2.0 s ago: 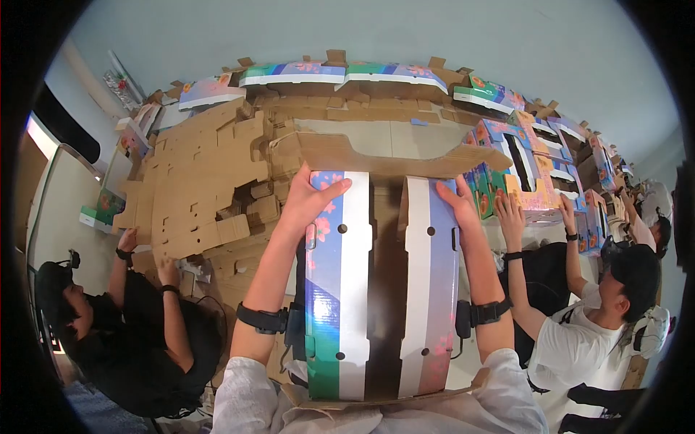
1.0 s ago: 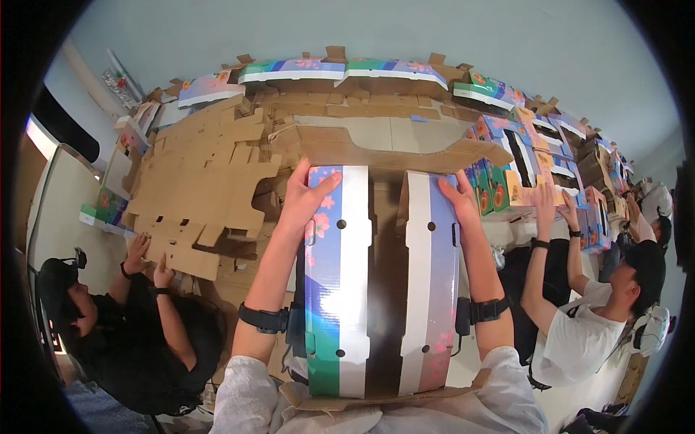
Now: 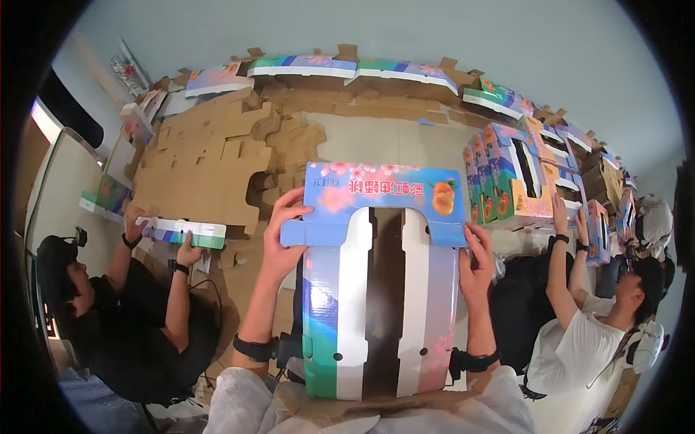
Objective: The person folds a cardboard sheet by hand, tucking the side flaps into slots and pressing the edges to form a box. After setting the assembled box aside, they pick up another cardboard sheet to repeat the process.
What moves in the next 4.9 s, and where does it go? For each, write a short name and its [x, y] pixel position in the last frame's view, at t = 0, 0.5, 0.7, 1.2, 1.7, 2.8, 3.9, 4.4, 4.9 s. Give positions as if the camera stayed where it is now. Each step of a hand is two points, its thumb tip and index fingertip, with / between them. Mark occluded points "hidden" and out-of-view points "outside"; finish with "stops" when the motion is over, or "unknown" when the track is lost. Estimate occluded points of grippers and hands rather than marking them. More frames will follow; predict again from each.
left hand: [316, 237]/[310, 209] [308, 241]/[296, 213] [307, 249]/[298, 216] [300, 244]/[301, 214] [300, 238]/[290, 207] [302, 231]/[303, 204] [311, 257]/[318, 228] [305, 229]/[304, 208] [305, 238]/[310, 223]
right hand: [460, 248]/[463, 226] [456, 247]/[466, 224] [457, 243]/[465, 222] [452, 239]/[460, 222] [449, 253]/[454, 226] [456, 249]/[457, 224] [472, 260]/[472, 236] [456, 241]/[459, 223] [459, 241]/[459, 226]

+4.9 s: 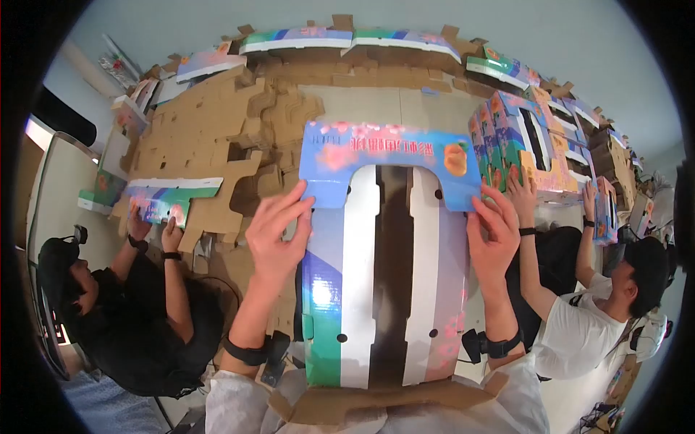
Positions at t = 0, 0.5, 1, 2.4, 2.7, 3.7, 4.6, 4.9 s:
left hand: [305, 214]/[309, 198] [298, 223]/[309, 203] [298, 222]/[308, 202] [379, 166]/[349, 117] [356, 172]/[351, 118] [358, 168]/[375, 153] [285, 346]/[278, 328] [290, 374]/[264, 325]
right hand: [472, 214]/[472, 198] [474, 211]/[473, 196] [468, 213]/[470, 195] [407, 178]/[440, 130] [414, 179]/[443, 129] [416, 182]/[424, 143] [466, 361]/[472, 335] [482, 346]/[478, 324]

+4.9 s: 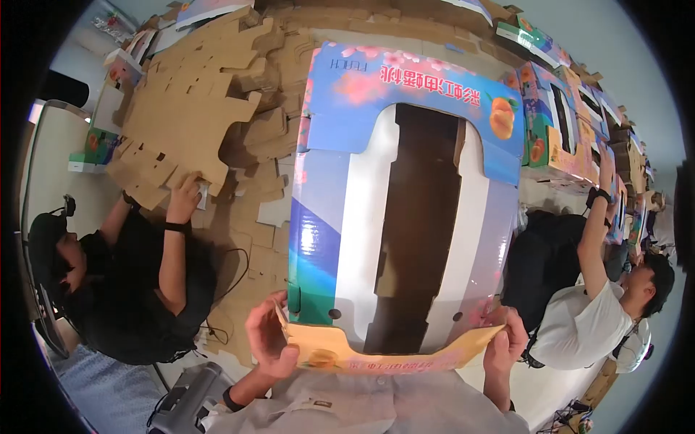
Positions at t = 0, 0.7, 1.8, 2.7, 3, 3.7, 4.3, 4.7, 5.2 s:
colorful printed cardboard peach box: [410, 215] [451, 220] [530, 280] [506, 227] [479, 196] [489, 221] [569, 296] [436, 236] [435, 226]
left hand: [293, 358]/[264, 300] [298, 325]/[292, 294] [376, 383]/[394, 355] [391, 359]/[375, 330] [377, 342]/[371, 331] [386, 340]/[377, 327] [406, 344]/[406, 327] [409, 121]/[406, 59] [416, 123]/[426, 65]
right hand: [500, 335]/[495, 309] [482, 321]/[487, 302] [437, 368]/[414, 356] [435, 350]/[450, 332] [428, 349]/[448, 337] [410, 352]/[444, 330] [428, 343]/[439, 327] [500, 161]/[538, 113] [471, 146]/[503, 96]

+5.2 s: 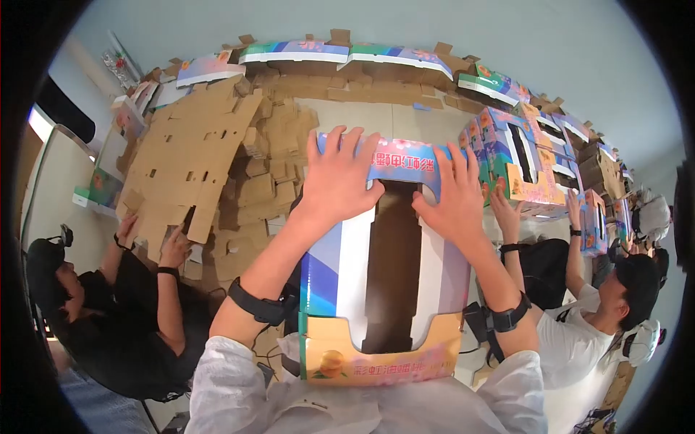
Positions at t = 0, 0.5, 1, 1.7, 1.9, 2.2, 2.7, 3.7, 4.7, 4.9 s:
colorful printed cardboard peach box: [390, 260] [387, 263] [345, 226] [511, 162] [562, 145] [529, 145] stops
die-cut cardboard box sheet with printed side: hidden hidden hidden hidden hidden hidden hidden [230, 160] [232, 67] [334, 181]
left hand: [370, 182]/[374, 135] [366, 182]/[373, 138] [318, 384]/[304, 313] [357, 323]/[382, 298] [320, 286]/[329, 277] [269, 279]/[276, 278] [261, 226]/[259, 228] [217, 187]/[201, 182] [195, 162]/[195, 163] [405, 387]/[411, 377]
right hand: [419, 195]/[439, 148] [417, 198]/[437, 154] [461, 373]/[458, 335] [561, 264]/[550, 241] [596, 248]/[582, 242] [444, 284]/[434, 284] [434, 293]/[426, 294] [433, 296]/[425, 297] [430, 289]/[422, 288] [465, 269]/[454, 266]

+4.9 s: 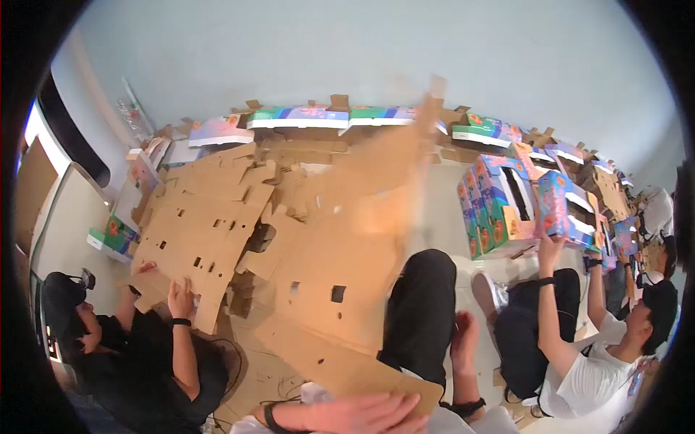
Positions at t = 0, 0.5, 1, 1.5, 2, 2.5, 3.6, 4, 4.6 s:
die-cut cardboard box sheet with printed side: [342, 250] [385, 266] [368, 270] [381, 295] [380, 292] [382, 294] [381, 291] [386, 316] [388, 305]
left hand: [415, 421]/[419, 411] [452, 425]/[467, 413] outside [216, 316]/[219, 308] [261, 356]/[260, 338] [239, 362]/[204, 340] [289, 396]/[305, 366] [281, 379]/[283, 383] [318, 340]/[318, 314]
right hand: [471, 314]/[461, 313] [431, 346]/[427, 336] [458, 346]/[453, 324] [493, 359]/[489, 347] [479, 377]/[478, 365] [499, 406]/[506, 394] [483, 363]/[489, 355] [492, 362]/[502, 350] [466, 335]/[474, 313]

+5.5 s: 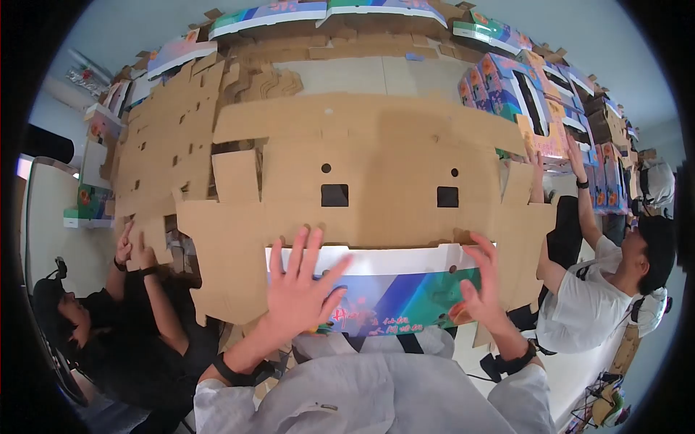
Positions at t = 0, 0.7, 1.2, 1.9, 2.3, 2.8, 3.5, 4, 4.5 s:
die-cut cardboard box sheet with printed side: [380, 231] [370, 227] [367, 249] [386, 273] [392, 273] [385, 270] [381, 271] [383, 287] [385, 288]
left hand: [338, 290]/[342, 255] [373, 305]/[381, 276] [369, 304]/[377, 280] [312, 308]/[246, 246] [309, 317]/[262, 244] [294, 312]/[252, 293] [274, 273]/[244, 238] [283, 315]/[268, 283] [293, 313]/[276, 281]
right hand: [461, 282]/[469, 248] [424, 120]/[437, 100] [498, 212]/[503, 190] [526, 289]/[537, 268] [526, 298]/[537, 274] [514, 288]/[531, 266] [502, 248]/[510, 255] [491, 287]/[502, 297] [489, 281]/[505, 297]

